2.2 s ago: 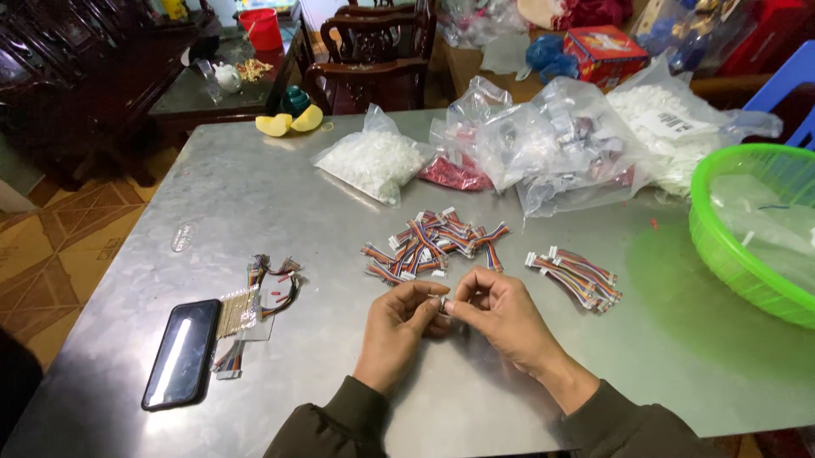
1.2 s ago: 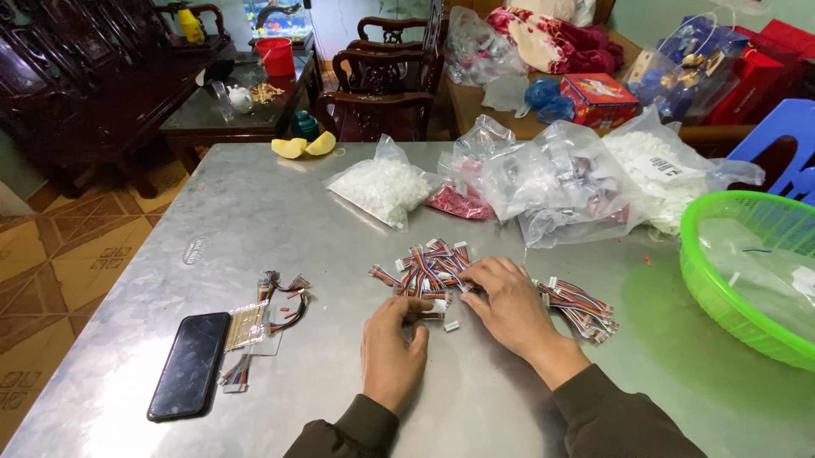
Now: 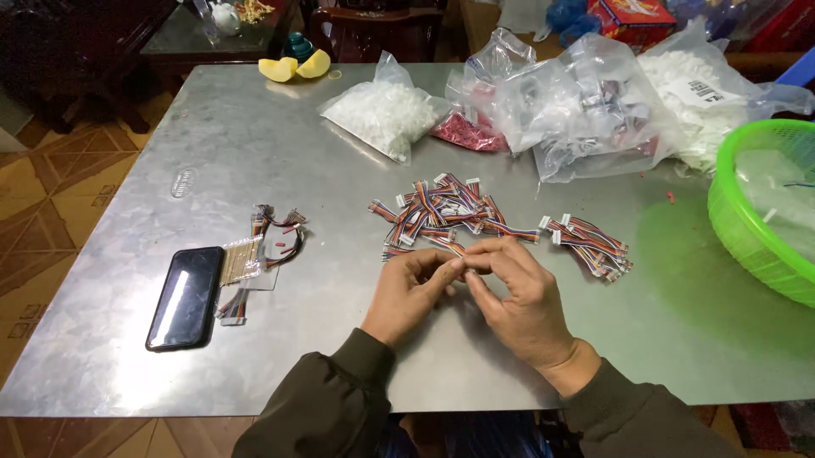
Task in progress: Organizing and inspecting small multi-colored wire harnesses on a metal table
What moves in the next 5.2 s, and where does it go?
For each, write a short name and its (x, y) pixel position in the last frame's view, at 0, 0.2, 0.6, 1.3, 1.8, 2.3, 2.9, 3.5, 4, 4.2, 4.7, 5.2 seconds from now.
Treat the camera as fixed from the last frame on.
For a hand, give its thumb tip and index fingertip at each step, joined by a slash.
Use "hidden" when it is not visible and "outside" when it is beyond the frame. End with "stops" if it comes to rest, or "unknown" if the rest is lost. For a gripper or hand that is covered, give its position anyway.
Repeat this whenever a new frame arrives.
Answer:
multi-colored wire harness: (447, 247) (443, 236) (421, 234) (432, 239) (427, 243) (455, 252) (471, 245) (513, 238) (504, 239) (500, 239) (486, 251) (482, 256)
left hand: (464, 260)/(469, 265) (463, 258)/(465, 254) (452, 256)/(448, 259) (451, 263)/(451, 263) (444, 267)/(443, 265) (464, 278)/(452, 289) (463, 266)/(462, 281) (472, 290)/(483, 275) (454, 262)/(445, 269) (446, 254)/(448, 243) (447, 251)/(453, 237) (451, 254)/(455, 251)
right hand: (468, 268)/(462, 261) (465, 267)/(458, 256) (444, 318)/(445, 314) unknown

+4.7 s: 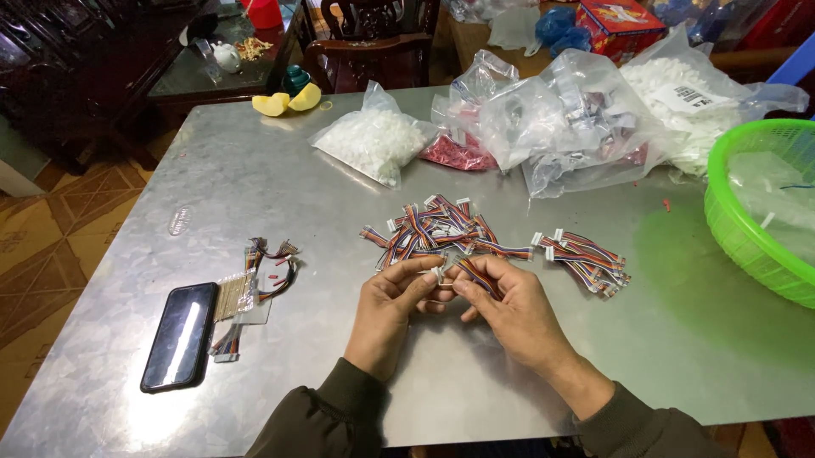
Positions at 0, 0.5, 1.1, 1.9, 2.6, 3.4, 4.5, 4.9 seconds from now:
small white plastic connector: (438, 274) (444, 281) stops
left hand: (435, 277)/(442, 262) (440, 280)/(444, 276) (443, 279)/(445, 281) (448, 290)/(450, 273) (443, 292)/(449, 278) (450, 293)/(452, 275) stops
right hand: (457, 282)/(449, 275) (453, 289)/(452, 285) (454, 287)/(457, 297) (460, 288)/(468, 293) (455, 291)/(460, 296) (462, 291)/(469, 293) stops

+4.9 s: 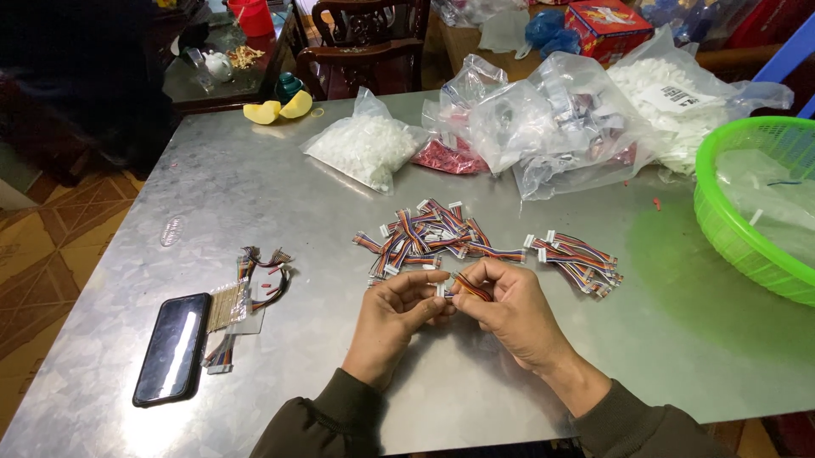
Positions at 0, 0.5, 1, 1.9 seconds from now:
multi-colored wire harness: (469, 285) (458, 286) (452, 292) (467, 285)
left hand: (446, 300)/(448, 279) (443, 292)/(443, 283) (440, 286)/(441, 293) (445, 300)/(448, 281)

